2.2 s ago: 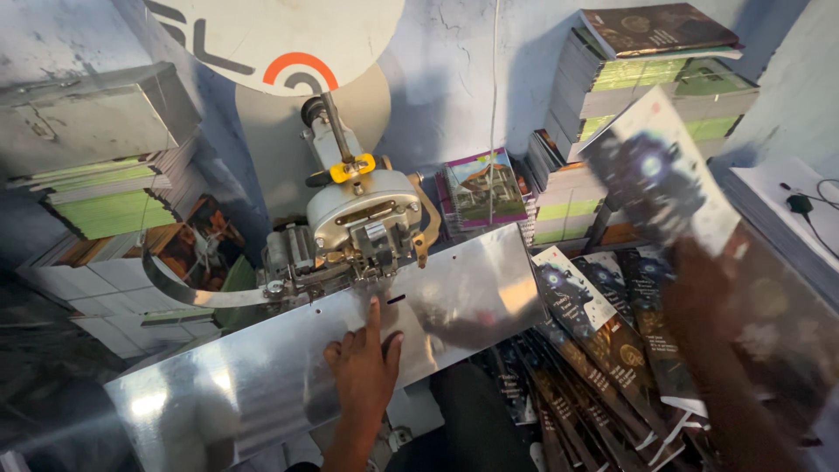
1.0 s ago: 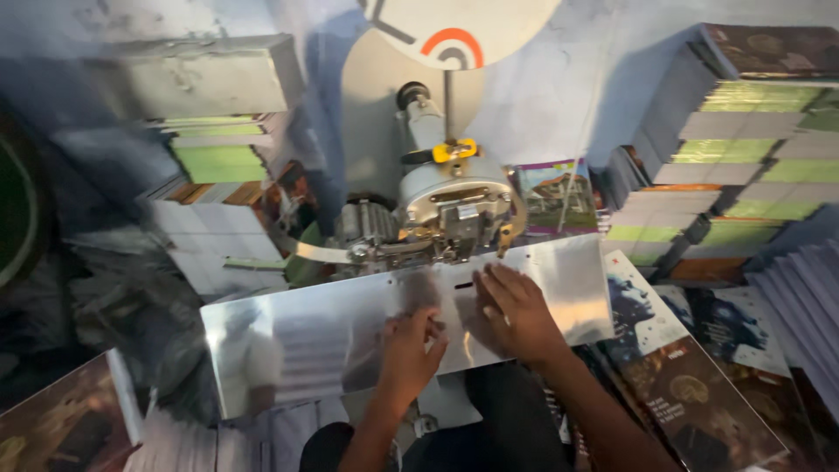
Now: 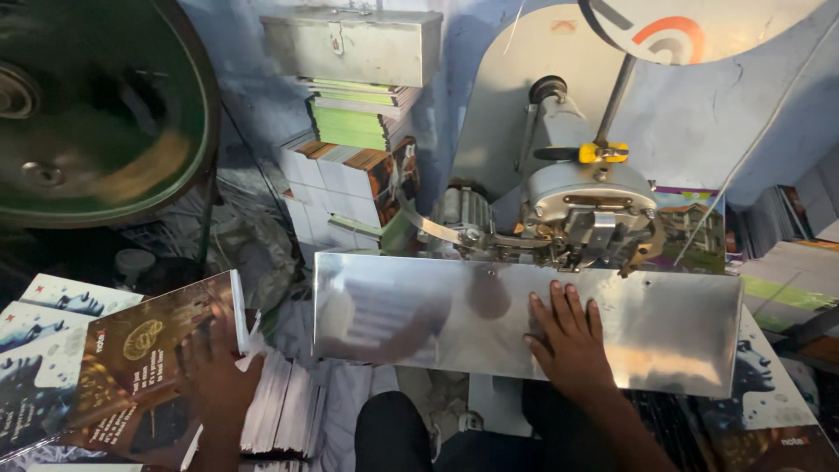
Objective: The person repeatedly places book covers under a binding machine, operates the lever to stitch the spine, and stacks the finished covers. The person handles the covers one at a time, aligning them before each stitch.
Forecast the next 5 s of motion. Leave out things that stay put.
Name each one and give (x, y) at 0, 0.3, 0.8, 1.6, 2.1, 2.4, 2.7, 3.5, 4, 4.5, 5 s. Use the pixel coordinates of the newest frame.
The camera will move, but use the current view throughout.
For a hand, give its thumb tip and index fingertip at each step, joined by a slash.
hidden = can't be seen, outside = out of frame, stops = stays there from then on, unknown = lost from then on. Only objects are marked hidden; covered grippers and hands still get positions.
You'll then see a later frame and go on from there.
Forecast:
blue and brown printed booklet: (85, 371) (79, 367) (85, 378) (129, 409) (151, 407) (183, 390) (239, 366) (270, 350) (271, 357) (295, 368) (318, 366)
left hand: (264, 356)/(216, 323) (259, 354)/(216, 329) (238, 375)/(224, 351) (270, 409)/(257, 385) (300, 427)/(288, 400) (353, 436)/(327, 401) (299, 322)/(284, 301) (319, 297)/(311, 287) (316, 304)/(307, 296) (346, 307)/(338, 293) (256, 300)/(237, 313)
right hand: (528, 340)/(534, 296) (528, 342)/(535, 296) (522, 337)/(532, 292) (294, 345)/(283, 361) (287, 366)/(285, 364) (337, 353)/(331, 332) (389, 340)/(377, 313) (414, 330)/(413, 304) (425, 379)/(421, 364) (467, 377)/(459, 372) (500, 380)/(490, 369)

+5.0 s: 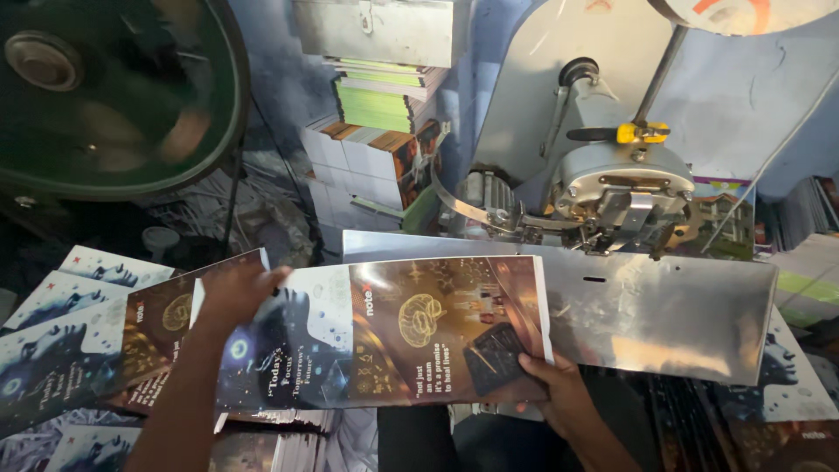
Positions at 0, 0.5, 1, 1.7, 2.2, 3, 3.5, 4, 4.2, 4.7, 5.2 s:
blue and brown printed booklet: (354, 334) (358, 330) (346, 319) (336, 331) (306, 346) (223, 275) (300, 272) (370, 281) (397, 285) (440, 292) (450, 293)
left hand: (286, 273)/(266, 285) (214, 286)/(189, 275) (133, 354)/(147, 346) (145, 310)/(130, 290) (97, 293)/(83, 274) outside (133, 203)/(120, 184) (239, 215)/(236, 203) (270, 219)/(267, 208) (318, 226)/(315, 216) (325, 228)/(323, 220)
right hand: (526, 359)/(515, 349) (535, 355)/(525, 352) (529, 348)/(517, 344) (557, 313)/(540, 342) (537, 331)/(524, 347) (454, 297)/(443, 288) (480, 265)/(466, 261) (537, 264)/(539, 274) (562, 266)/(567, 269) (611, 268)/(619, 274) (620, 277)/(625, 253)

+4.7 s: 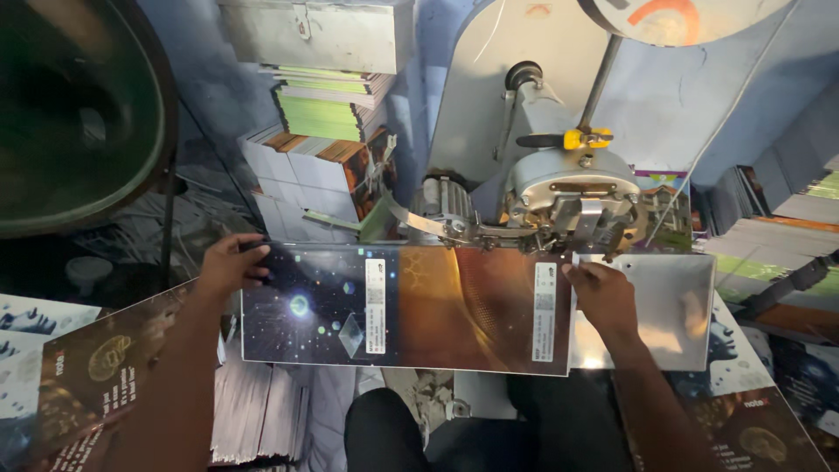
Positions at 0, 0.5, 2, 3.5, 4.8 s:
blue and brown printed booklet: (400, 307) (410, 307) (470, 308) (533, 311) (579, 311)
left hand: (265, 249)/(261, 238) (273, 250)/(271, 241) (333, 259)/(313, 250) (394, 277)/(378, 255) (440, 289)/(424, 259)
right hand: (565, 268)/(574, 272) (574, 276)/(577, 252) (635, 280)/(636, 249) (591, 273)/(608, 260) (581, 276)/(599, 259)

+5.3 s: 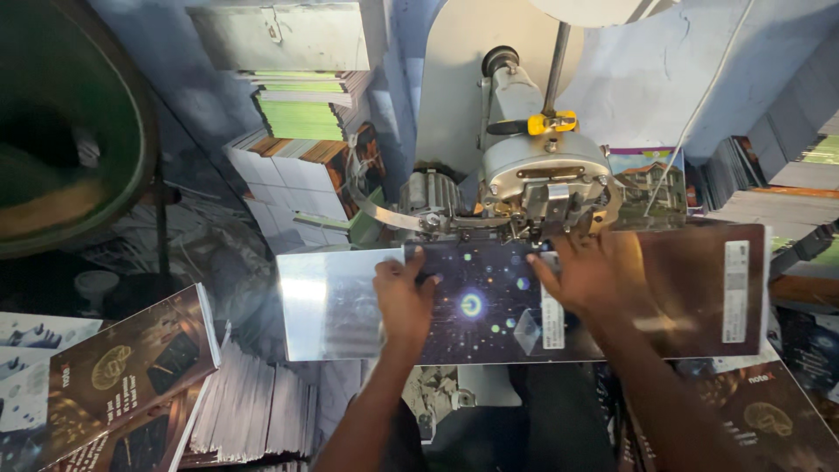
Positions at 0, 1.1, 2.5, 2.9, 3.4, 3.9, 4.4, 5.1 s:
blue and brown printed booklet: (579, 295) (615, 296) (676, 292) (676, 291) (678, 291) (728, 289) (812, 301) outside
left hand: (436, 281)/(422, 252) (468, 289)/(461, 256) (499, 299)/(499, 268) (498, 300)/(498, 268) (500, 301)/(499, 264) stops
right hand: (532, 259)/(555, 228) (558, 255)/(582, 237) (576, 254)/(586, 241) (597, 267)/(600, 234) (665, 271)/(648, 219) (707, 268)/(683, 218) (800, 287)/(810, 275) outside

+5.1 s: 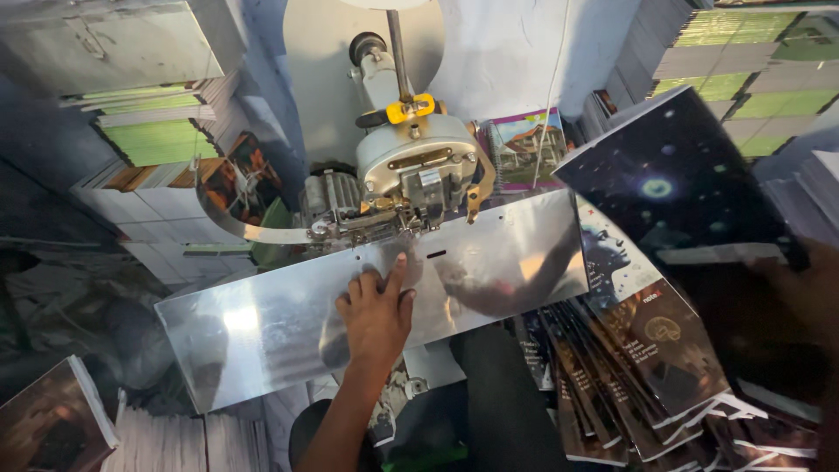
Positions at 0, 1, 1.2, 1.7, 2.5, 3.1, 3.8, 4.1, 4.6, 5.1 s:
blue and brown printed booklet: (728, 249) (641, 295) stops
blue and brown printed booklet: (26, 433) (26, 433) (26, 433) (26, 433) (26, 433) outside outside outside outside outside
left hand: (411, 295)/(402, 258) (412, 295)/(402, 257) (410, 296)/(400, 258) (399, 310)/(396, 275) (208, 377)/(187, 356) (138, 440)/(92, 425) (121, 460)/(88, 433) outside/(97, 449) outside outside
right hand: (753, 264)/(762, 262) (617, 252)/(631, 213) (567, 241)/(578, 201) (451, 280)/(443, 247) (375, 302)/(359, 271) (372, 306)/(357, 275) (369, 308)/(356, 276) (360, 306)/(350, 274) (284, 382)/(293, 343) (126, 460)/(139, 469)

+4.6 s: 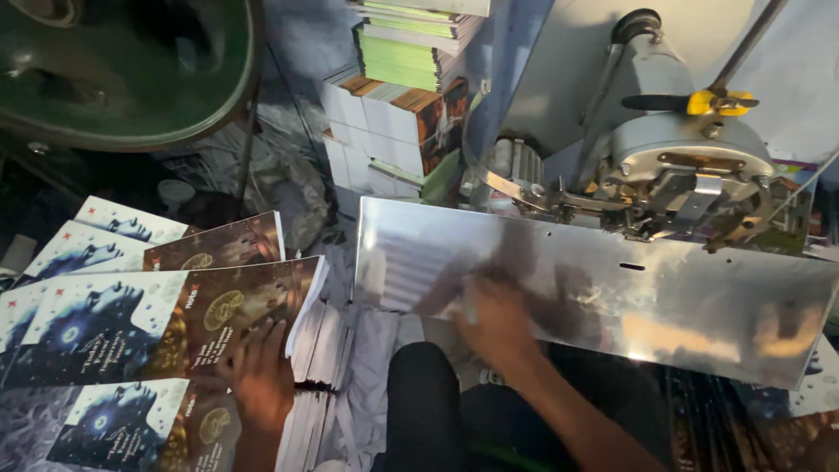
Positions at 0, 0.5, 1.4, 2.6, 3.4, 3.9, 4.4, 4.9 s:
blue and brown printed booklet: (177, 323) (190, 338) (246, 333) (327, 301) (343, 309) (369, 316) (374, 308) (364, 292)
left hand: (286, 357)/(280, 322) (315, 372)/(309, 337) (337, 301)/(315, 273) (366, 261)/(350, 244) (376, 253)/(360, 239) (251, 230)/(231, 235) (200, 258)/(204, 271) (150, 339)/(139, 298)
right hand: (447, 312)/(462, 282) (322, 312)/(316, 324) (395, 320)/(390, 306) (454, 316)/(480, 261) (500, 329)/(490, 321) (549, 345)/(534, 351) (558, 340)/(544, 341) (558, 326)/(542, 330)

